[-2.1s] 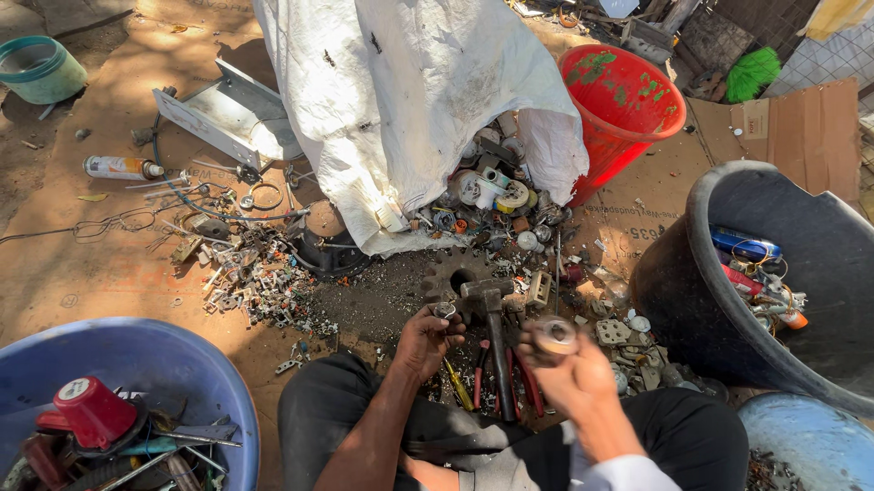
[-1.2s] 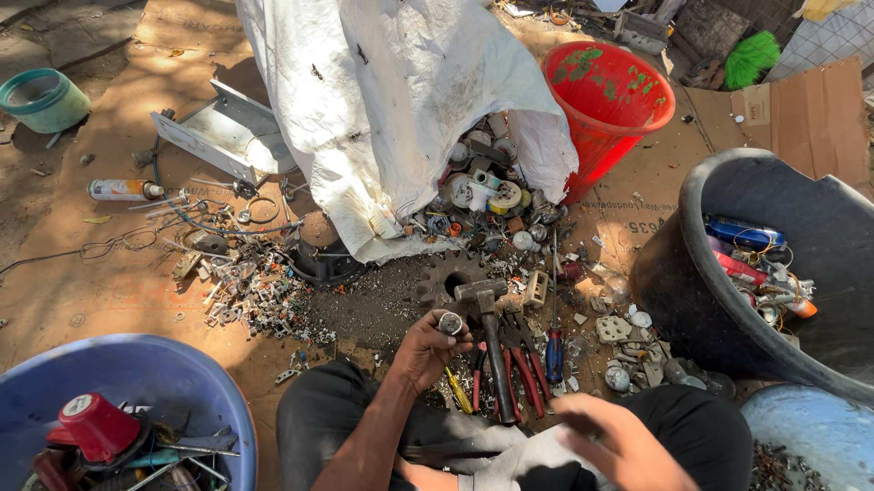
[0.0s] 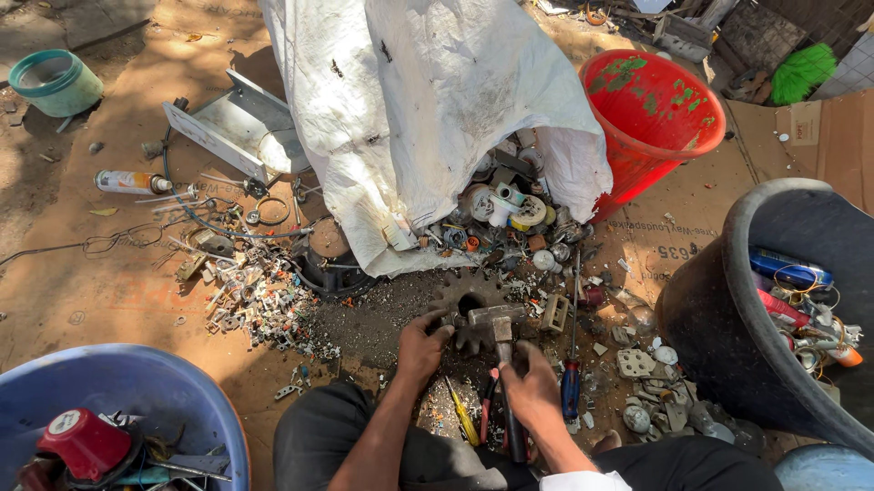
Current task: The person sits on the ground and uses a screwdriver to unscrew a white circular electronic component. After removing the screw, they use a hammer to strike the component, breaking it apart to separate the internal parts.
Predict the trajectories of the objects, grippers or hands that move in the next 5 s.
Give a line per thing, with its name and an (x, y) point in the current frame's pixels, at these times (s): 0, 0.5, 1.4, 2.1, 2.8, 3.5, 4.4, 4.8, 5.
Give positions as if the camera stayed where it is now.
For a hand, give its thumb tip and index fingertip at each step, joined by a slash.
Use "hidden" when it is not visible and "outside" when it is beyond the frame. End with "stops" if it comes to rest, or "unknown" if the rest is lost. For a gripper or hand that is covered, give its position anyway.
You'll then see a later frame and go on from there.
small cylindrical metal socket: (448, 323) (447, 320) (446, 321) (449, 319) (448, 321) (443, 319) (485, 355) (406, 309) (420, 316)
metal hammer: (505, 355) (500, 342) (483, 340) (500, 331) (507, 331) (496, 333) (504, 336) stops
left hand: (451, 330)/(448, 313) (451, 329)/(445, 314) (451, 329)/(446, 315) (449, 329)/(441, 312) (442, 331)/(437, 313) (440, 328)/(435, 312) (480, 348)/(486, 363) (409, 302)/(405, 300) (416, 312)/(413, 307)
right hand: (504, 365)/(519, 347) (491, 367)/(510, 341) (484, 367)/(496, 345) (495, 357)/(505, 333) (502, 350)/(503, 335) (494, 359)/(501, 339) (490, 361)/(490, 350) (473, 356)/(473, 343) (459, 306)/(451, 297)

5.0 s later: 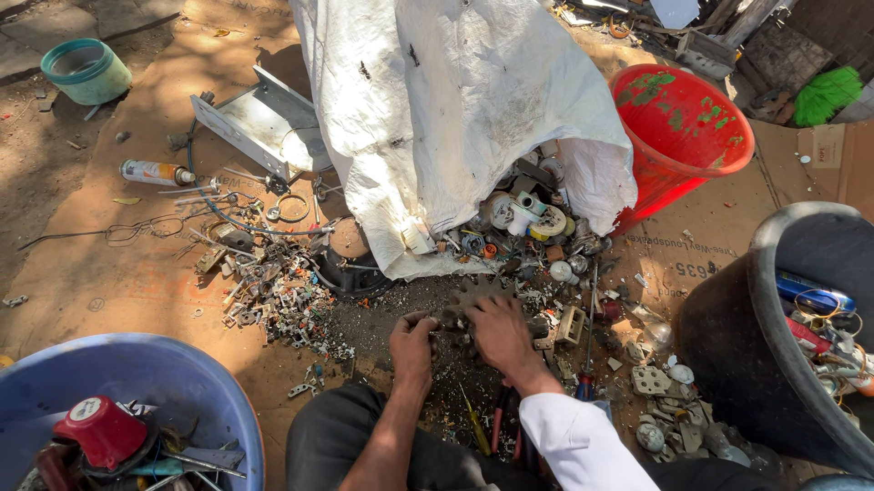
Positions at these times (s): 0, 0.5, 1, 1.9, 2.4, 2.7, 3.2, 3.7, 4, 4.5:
small cylindrical metal socket: (434, 325) (474, 334) (490, 360) (492, 377) (491, 364) (493, 364) (461, 339) stops
metal hammer: (535, 331) (535, 331) (535, 331) (535, 331) (535, 331) (535, 331) (533, 375) (524, 360) (499, 353) (498, 337)
left hand: (431, 321)/(428, 316) (467, 325)/(473, 331) (435, 328)/(436, 328) (490, 382)/(494, 382) (490, 371)/(495, 370) (488, 367)/(493, 364) (459, 337)/(460, 341) (455, 339)/(457, 338) stops
right hand: (475, 317)/(467, 308) (486, 345)/(489, 333) (499, 358)/(489, 359) (495, 378)/(486, 384) (502, 368)/(496, 368) (501, 366)/(495, 371) (515, 379)/(535, 368) (511, 387)/(527, 361) (505, 378)/(514, 345) (502, 363)/(517, 324)

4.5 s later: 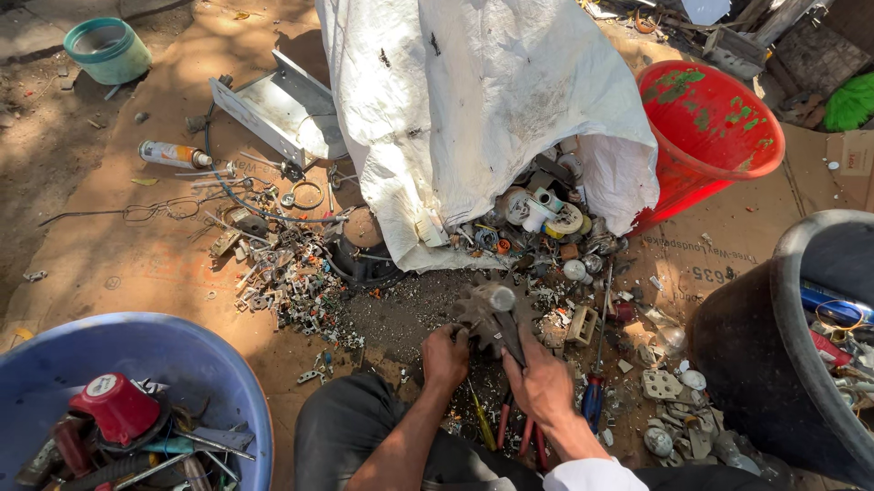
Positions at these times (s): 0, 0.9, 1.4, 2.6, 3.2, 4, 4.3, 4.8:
small cylindrical metal socket: (463, 331) (509, 354) (502, 361) (493, 357) (470, 338) (469, 338) (468, 332) (510, 359)
metal hammer: (507, 330) (527, 353) (527, 353) (527, 353) (517, 363) (513, 361) (517, 351) (515, 350)
left hand: (462, 329)/(461, 328) (503, 355)/(506, 352) (496, 354)/(499, 358) (480, 347)/(489, 342) (470, 339)/(468, 332) (464, 340)/(463, 333) (464, 333)/(463, 327) (505, 360)/(507, 355)
right hand: (509, 357)/(525, 318) (513, 365)/(510, 356) (507, 369)/(504, 366) (512, 374)/(505, 364) (511, 367)/(526, 350) (510, 386)/(529, 348) (512, 378)/(523, 360) (518, 365)/(515, 361)

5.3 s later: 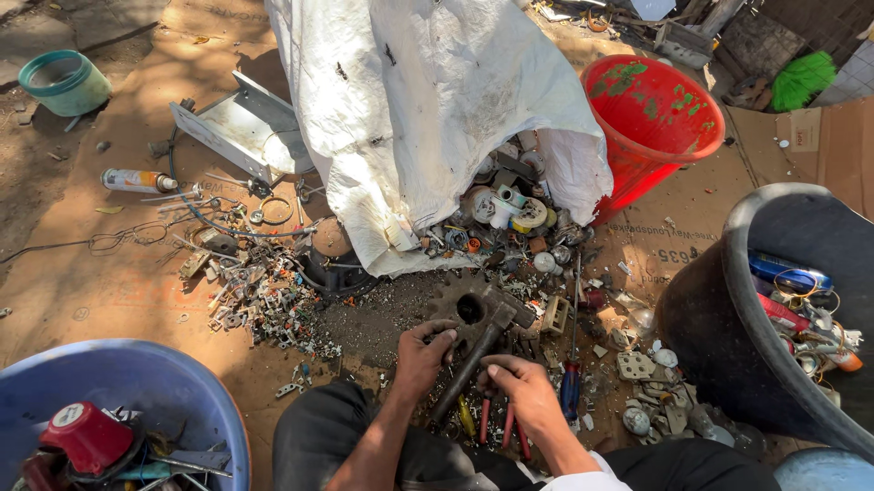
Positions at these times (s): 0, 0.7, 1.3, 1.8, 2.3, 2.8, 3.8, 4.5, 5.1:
small cylindrical metal socket: (452, 334) (483, 368) (446, 372) (475, 367) (480, 373) (478, 364) (449, 349) (443, 345) (439, 336)
pliers with red and black handles: (496, 405) (496, 405) (496, 405) (496, 405) (496, 405) (496, 405) (496, 405) (502, 388) (477, 399)
left hand: (453, 334)/(457, 327) (476, 373)/(476, 366) (445, 353)/(465, 346) (461, 358)/(469, 355) (474, 373)/(478, 366) (472, 360)/(477, 358) (446, 348)/(448, 340) (439, 337)/(442, 334) (431, 323)/(437, 323)
right hand: (490, 372)/(480, 366) (500, 370)/(493, 363) (465, 382)/(469, 367) (491, 361)/(484, 362) (487, 369)/(478, 372) (484, 366)/(483, 361) (501, 370)/(501, 352) (523, 413)/(532, 408) (497, 460)/(481, 405)

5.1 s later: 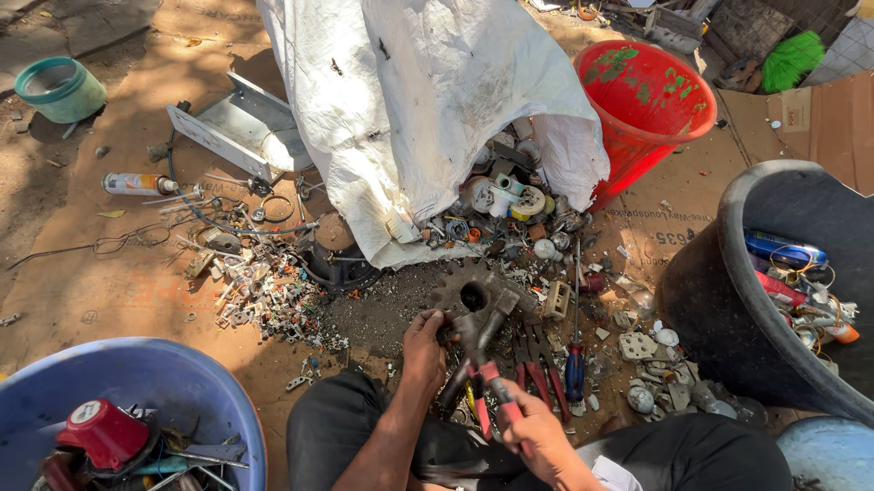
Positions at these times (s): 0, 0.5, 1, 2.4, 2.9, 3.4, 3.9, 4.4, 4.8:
small cylindrical metal socket: (445, 322) (437, 321) (449, 327) (455, 331) (449, 326) (450, 329) (449, 322) (466, 334) (493, 344)
pliers with red and black handles: (485, 375) (466, 377) (478, 365) (476, 375) (484, 373) (475, 372) (514, 376) (492, 399) (492, 399)
left hand: (437, 310)/(443, 310) (432, 314)/(437, 313) (448, 322)/(452, 320) (447, 323)/(453, 324) (441, 313)/(443, 313) (439, 318)/(447, 314) (435, 314)/(443, 310) (453, 322)/(462, 321) (485, 343)/(496, 341)
right hand: (507, 436)/(490, 386) (473, 430)/(463, 416) (476, 416)/(476, 409) (478, 425)/(476, 422) (484, 421)/(477, 418) (487, 422)/(484, 376) (499, 412)/(508, 411) (474, 341)/(473, 339) (506, 332)/(493, 325)

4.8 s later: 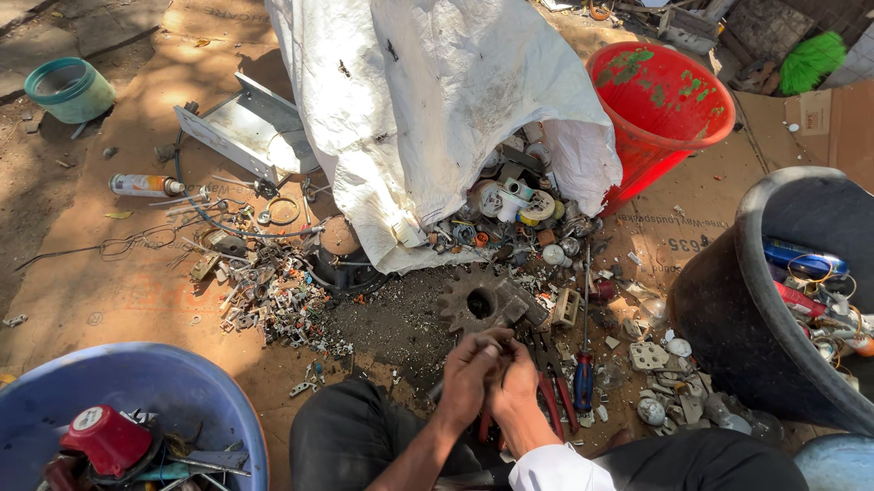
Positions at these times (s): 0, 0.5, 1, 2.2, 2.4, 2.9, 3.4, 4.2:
metal hammer: (507, 319) (507, 319) (507, 319) (507, 340) (498, 334) (519, 316) (489, 316) (498, 376)
left hand: (490, 350)/(502, 349) (388, 306)/(391, 304) (506, 368)/(507, 342) (464, 332)/(463, 311) (468, 331)/(460, 309) (419, 308)/(409, 304) (416, 309)/(408, 306) (416, 306)/(411, 296)
right hand: (512, 337)/(498, 331) (509, 344)/(495, 341) (516, 354)/(509, 362) (489, 342)/(484, 347) (479, 349)/(484, 350) (523, 358)/(536, 345) (510, 355)/(514, 335) (504, 409)/(512, 401)

